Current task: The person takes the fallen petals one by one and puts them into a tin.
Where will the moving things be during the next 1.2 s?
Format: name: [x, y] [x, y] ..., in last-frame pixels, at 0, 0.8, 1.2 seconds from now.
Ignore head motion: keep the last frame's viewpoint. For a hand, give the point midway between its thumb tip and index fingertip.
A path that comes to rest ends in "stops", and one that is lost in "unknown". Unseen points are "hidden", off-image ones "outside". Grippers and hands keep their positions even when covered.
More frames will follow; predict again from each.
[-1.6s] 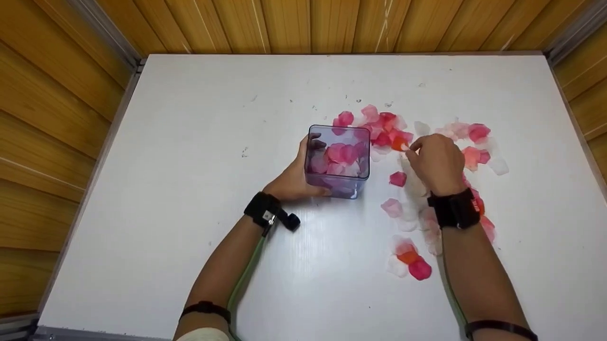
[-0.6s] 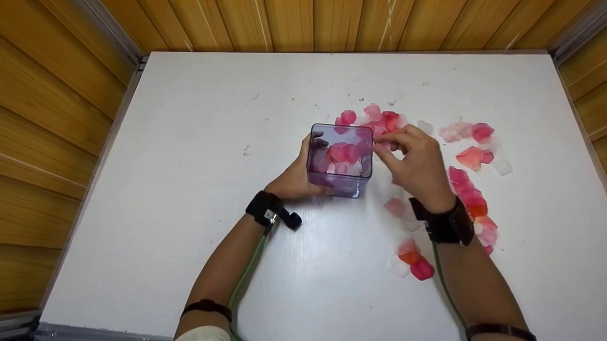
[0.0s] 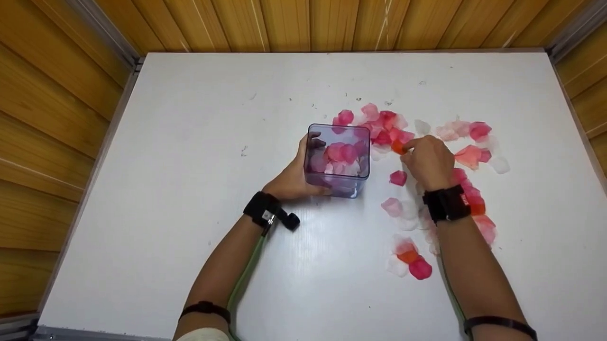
orange-red petal: [398, 147] [367, 142] [326, 165]
right hand: [408, 154] [379, 149] [349, 163]

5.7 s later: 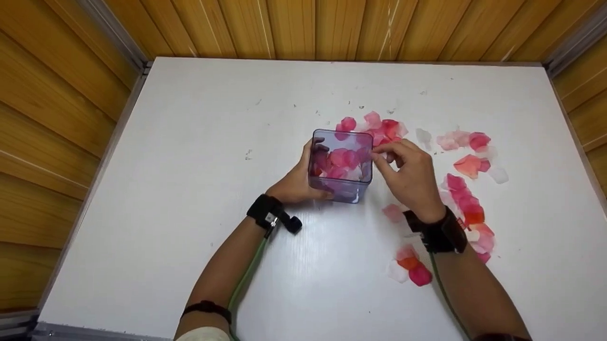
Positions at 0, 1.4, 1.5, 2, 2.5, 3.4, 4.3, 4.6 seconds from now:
pale pink petal clump: [453, 140] [348, 150] [338, 155] [333, 163] hidden hidden hidden hidden
pinkish white petal: [488, 152] [488, 152] [488, 152] [488, 152] [459, 148] [405, 140] hidden hidden
right hand: [380, 155] [367, 156] [355, 159] [377, 158] [504, 139] [421, 142] [480, 132] [489, 146]

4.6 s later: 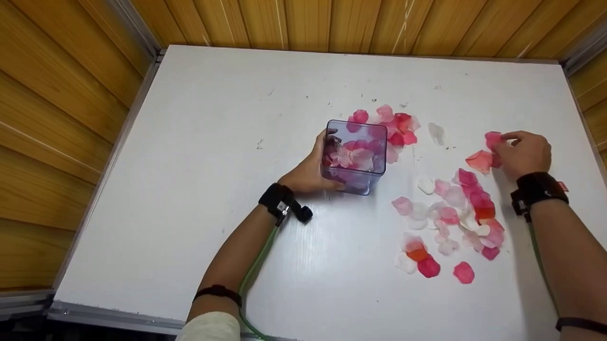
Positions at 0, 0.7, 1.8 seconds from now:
deep pink petal: [493, 140] [467, 134] hidden
right hand: [502, 142] [472, 134] [436, 129]

